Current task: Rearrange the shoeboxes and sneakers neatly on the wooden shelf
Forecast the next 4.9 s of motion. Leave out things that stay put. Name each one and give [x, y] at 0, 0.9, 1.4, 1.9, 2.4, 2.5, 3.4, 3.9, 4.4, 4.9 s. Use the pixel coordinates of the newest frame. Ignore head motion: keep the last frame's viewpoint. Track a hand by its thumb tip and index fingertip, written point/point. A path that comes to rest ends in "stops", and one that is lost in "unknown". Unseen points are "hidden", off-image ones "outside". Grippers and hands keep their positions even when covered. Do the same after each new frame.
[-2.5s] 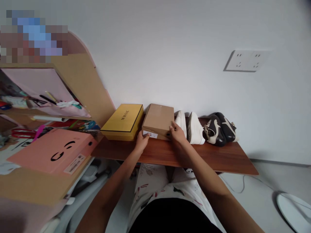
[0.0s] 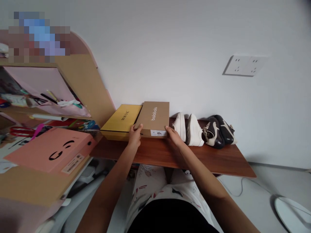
white sneaker: [194, 131] [194, 131] [194, 131] [195, 128] [195, 125] [195, 124] [192, 126] [192, 129] stops
black sneaker with cream laces: [213, 133] [213, 133] [213, 133] [213, 133] [213, 133] [213, 133] [213, 133] [213, 133] [213, 130] [209, 127]
right hand: [166, 127]/[164, 127] [166, 130]/[163, 131] [193, 137]/[195, 132] [193, 140]/[194, 138] [195, 139]/[197, 134] [194, 139]/[196, 134] [190, 138]/[190, 134] [200, 136]/[200, 130] [227, 137]/[228, 140] [227, 142]/[230, 139]

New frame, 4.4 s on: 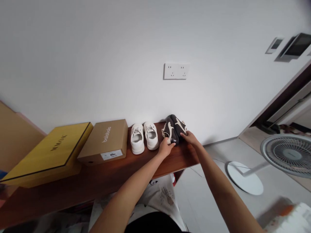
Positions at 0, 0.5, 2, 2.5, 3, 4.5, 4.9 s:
yellow shoebox: [53, 153] [53, 153] [53, 153] [56, 153] [51, 154] [60, 153] [57, 153]
left hand: [174, 145]/[171, 140] [174, 144]/[173, 139] [117, 165]/[117, 170] [36, 176]/[39, 182] [30, 170]/[24, 175] [65, 182]/[62, 181] [103, 170]/[98, 161]
right hand: [181, 134]/[183, 136] [182, 138]/[183, 135] [134, 163]/[137, 160] [110, 148]/[108, 154] [112, 150]/[117, 150] [100, 168]/[98, 162] [130, 154]/[132, 146]

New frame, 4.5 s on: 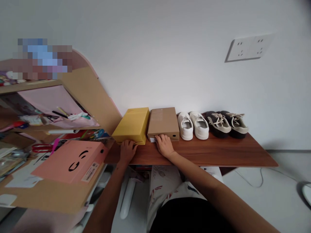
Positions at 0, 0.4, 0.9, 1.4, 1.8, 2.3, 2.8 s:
white sneaker: [199, 125] [199, 125] [199, 121] [204, 122] [205, 125] stops
black sneaker with cream laces: [217, 124] [217, 124] [217, 124] [217, 124] [217, 124] [220, 118] [223, 121]
black sneaker with cream laces: [236, 124] [236, 124] [236, 124] [236, 124] [236, 124] [241, 119] [239, 120]
left hand: [136, 146]/[134, 145] [163, 144]/[160, 136] [191, 131]/[189, 129] [185, 128]/[184, 128] [197, 136]/[193, 126] [229, 126]/[226, 123] [229, 131]/[219, 124]
right hand: [157, 142]/[155, 138] [182, 136]/[184, 130] [199, 129]/[203, 128] [212, 130]/[212, 131] [224, 134]/[226, 132] [251, 124]/[248, 127] [252, 127]/[250, 128]

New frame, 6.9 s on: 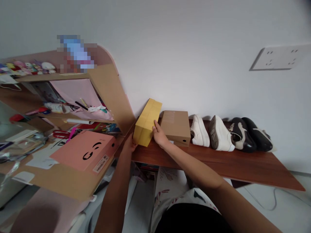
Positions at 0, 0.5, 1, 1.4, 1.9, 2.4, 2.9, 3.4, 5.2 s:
brown shoebox: [175, 127] [175, 127] [175, 127] [175, 127] [174, 126] [172, 123] [166, 122] [172, 122] [171, 125]
yellow shoebox: [147, 122] [141, 122] stops
left hand: [134, 133]/[136, 134] [127, 127]/[123, 127] [131, 130]/[126, 128] [131, 127]/[124, 124] [161, 143]/[163, 139] [158, 135]/[156, 129] [158, 129]/[158, 121] [164, 130]/[165, 121] [159, 132]/[154, 128]
right hand: [151, 126]/[154, 121] [145, 128]/[146, 129] unknown

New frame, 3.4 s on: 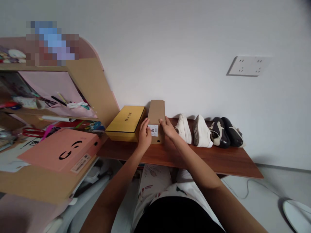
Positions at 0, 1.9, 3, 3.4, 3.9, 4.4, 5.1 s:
white sneaker: [202, 132] [202, 132] [201, 128] [199, 128] [196, 127] stops
left hand: [148, 127]/[150, 119] [144, 130]/[140, 126] [186, 140]/[184, 135] [185, 141]/[186, 134] [183, 141]/[186, 135] [184, 141]/[186, 134] [219, 142]/[215, 133]
right hand: [160, 119]/[163, 115] [168, 130]/[167, 131] [198, 139]/[201, 136] [198, 141]/[199, 135] [197, 141]/[196, 134] [195, 140]/[194, 134] [238, 137]/[241, 137]

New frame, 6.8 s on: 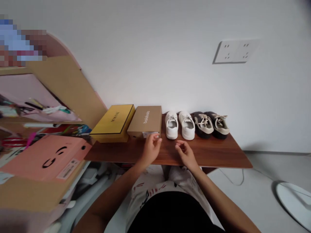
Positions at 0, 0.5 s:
left hand: [159, 140]/[158, 136] [106, 131]/[105, 137]
right hand: [177, 147]/[177, 144] [149, 129]/[149, 134]

